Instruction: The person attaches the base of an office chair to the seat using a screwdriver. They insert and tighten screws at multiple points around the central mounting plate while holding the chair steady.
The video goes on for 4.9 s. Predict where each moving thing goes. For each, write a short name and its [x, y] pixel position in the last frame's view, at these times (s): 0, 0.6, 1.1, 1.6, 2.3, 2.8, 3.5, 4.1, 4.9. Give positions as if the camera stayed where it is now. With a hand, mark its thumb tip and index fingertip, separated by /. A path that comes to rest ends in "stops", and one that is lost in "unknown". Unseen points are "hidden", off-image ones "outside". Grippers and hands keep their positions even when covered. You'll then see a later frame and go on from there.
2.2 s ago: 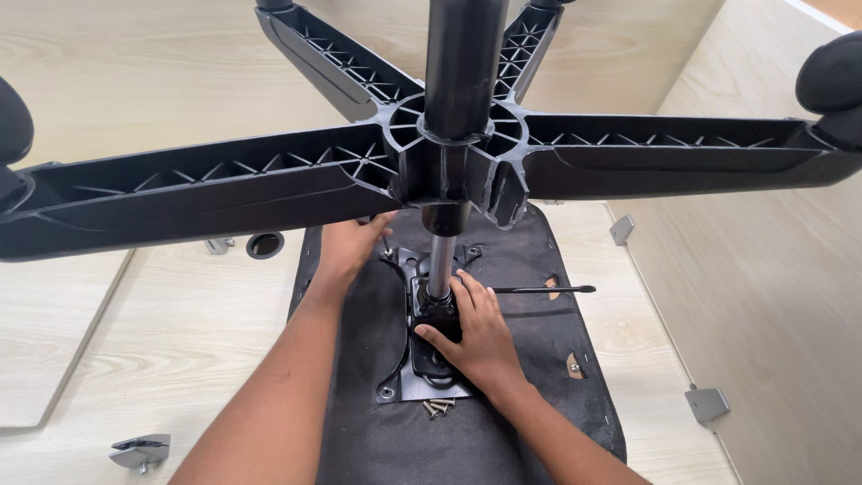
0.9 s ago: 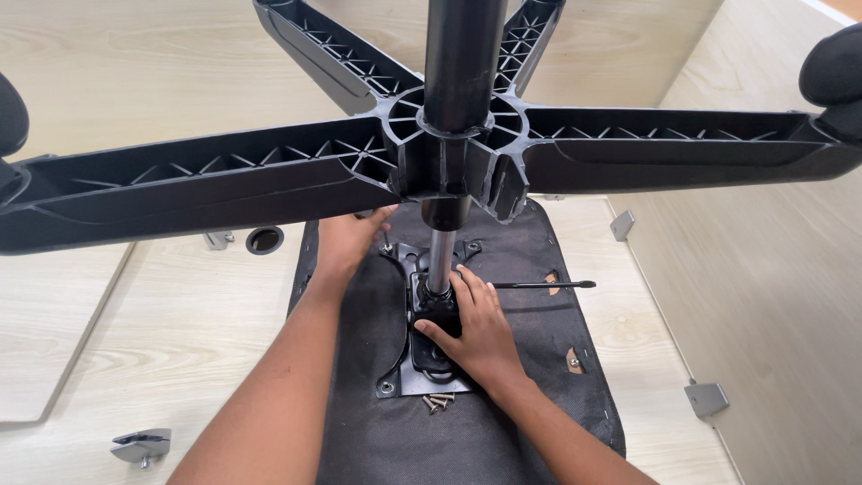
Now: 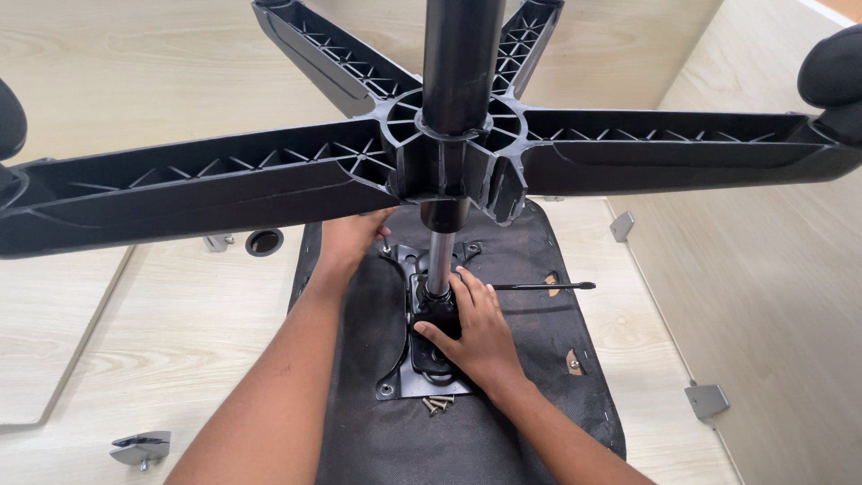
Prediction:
left hand: [395, 204]/[390, 206] [390, 208]/[387, 210] [393, 205]/[391, 202] [391, 199]/[391, 200] [389, 203]/[388, 201] [399, 215]/[392, 210] [404, 226]/[387, 214] [384, 217]/[378, 211] [392, 222]/[382, 220]

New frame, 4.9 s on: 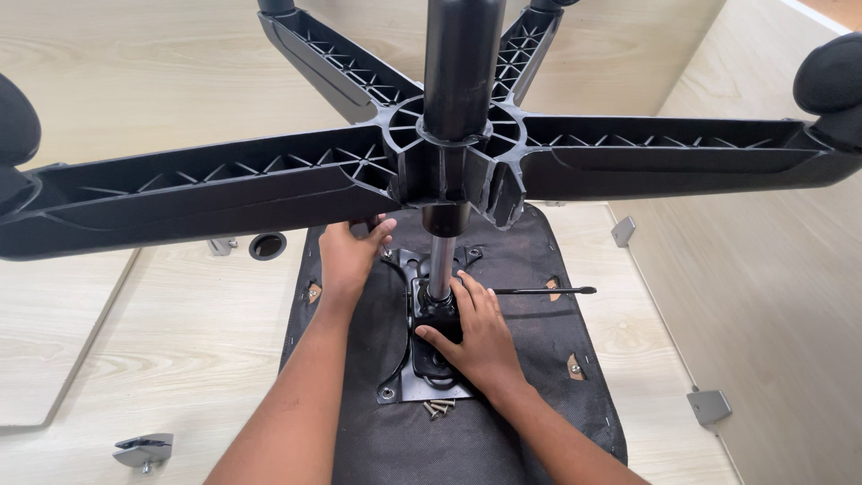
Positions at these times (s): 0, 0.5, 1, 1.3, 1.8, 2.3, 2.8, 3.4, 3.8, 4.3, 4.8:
black-handled screwdriver: [369, 225] [365, 227] [367, 223] [358, 225] [349, 233] [372, 240] [372, 239] [366, 241] [373, 237] [371, 245] [373, 245]
left hand: [390, 223]/[380, 221] [387, 218]/[382, 213] [394, 213]/[383, 214] [385, 214]/[380, 217] [364, 232]/[358, 245] [393, 254]/[380, 253] [384, 246]/[363, 253] [384, 248]/[373, 253] [398, 244]/[373, 241] stops

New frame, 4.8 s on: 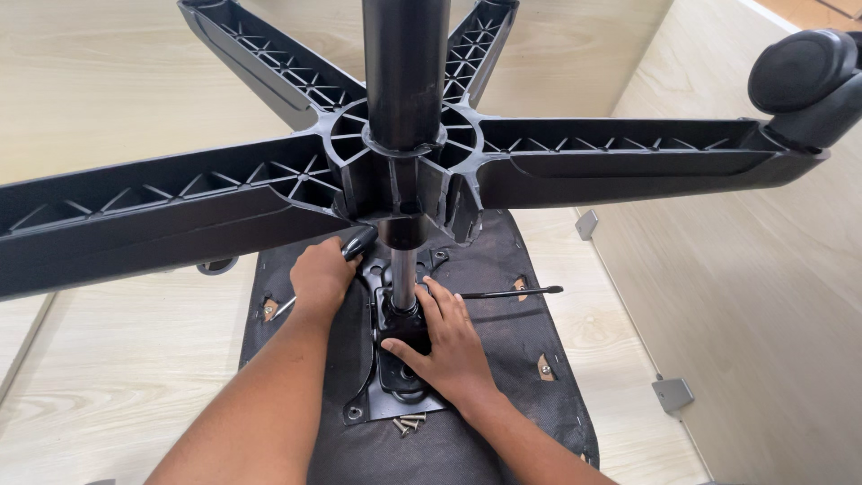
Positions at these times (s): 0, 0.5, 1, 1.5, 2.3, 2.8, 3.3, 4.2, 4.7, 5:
black-handled screwdriver: [337, 260] [334, 262] [330, 251] [309, 316] [348, 408] [338, 406] [295, 396] [277, 415] [224, 473] [217, 478]
silver screw: hidden hidden hidden [348, 317] [390, 420] [414, 441] [415, 441] [409, 454] [405, 463] [405, 463]
left hand: [359, 257]/[343, 256] [357, 259]/[336, 258] [347, 252]/[331, 263] [342, 319]/[334, 334] [388, 406]/[373, 421] [368, 392]/[360, 422] [317, 373]/[322, 398] [281, 448]/[273, 401] outside outside/[216, 473]
right hand: [383, 347]/[418, 286] [383, 345]/[419, 285] [386, 344]/[423, 286] [394, 338]/[433, 279] [396, 425]/[401, 410] [420, 452]/[426, 439] [419, 449]/[431, 436] [247, 454]/[268, 417] outside/[217, 445] outside/[214, 455]

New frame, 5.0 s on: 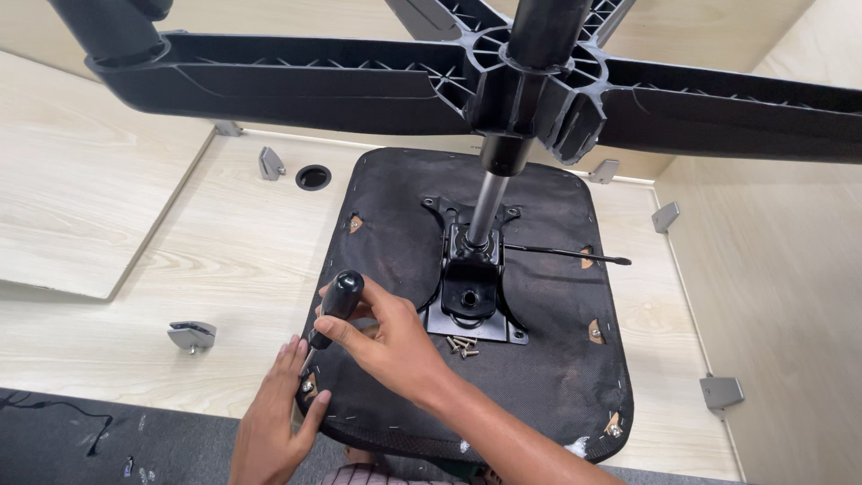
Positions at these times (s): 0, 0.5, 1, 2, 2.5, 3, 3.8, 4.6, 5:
black-handled screwdriver: [329, 318] [336, 315] [329, 325] [299, 332] [275, 337] [271, 340] [282, 340] [300, 334] [307, 327]
left hand: [325, 390]/[300, 342] [344, 378]/[312, 303] [345, 377]/[312, 303] [339, 378]/[309, 360] [319, 386]/[312, 389] [327, 377]/[325, 356] [332, 389]/[324, 367] [321, 383]/[305, 352] [295, 364]/[297, 340]
right hand: [316, 323]/[325, 304] [322, 314]/[330, 297] [317, 325]/[325, 310] [294, 359]/[298, 305] [306, 366]/[247, 290] [275, 372]/[255, 306] [274, 348]/[240, 302] [288, 337]/[276, 293] [298, 326]/[283, 284]

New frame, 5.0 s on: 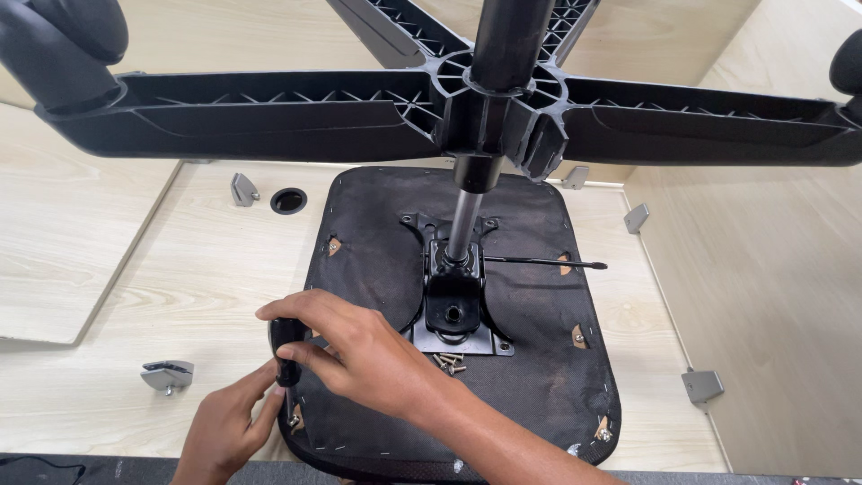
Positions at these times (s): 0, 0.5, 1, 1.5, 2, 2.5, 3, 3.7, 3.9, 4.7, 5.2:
black-handled screwdriver: [287, 356] [275, 358] [269, 371] [274, 363] [245, 377] [221, 388] [227, 386] [252, 372] [257, 364] stops
left hand: [280, 389]/[281, 363] [298, 345]/[302, 329] [293, 345]/[299, 347] [292, 354]/[302, 344] [287, 343]/[299, 324] [286, 344]/[298, 320] [283, 342]/[301, 317] [289, 357]/[292, 334] [296, 345]/[298, 338] [296, 340]/[300, 336] [295, 337]/[301, 337]
right hand: [277, 355]/[260, 313] [268, 366]/[246, 316] [285, 378]/[243, 351] [265, 375]/[243, 325] [262, 399]/[206, 362] [250, 414]/[206, 378] [216, 412]/[180, 377] [268, 385]/[212, 346] [259, 375]/[219, 335] [243, 376]/[243, 325] [236, 396]/[218, 342]

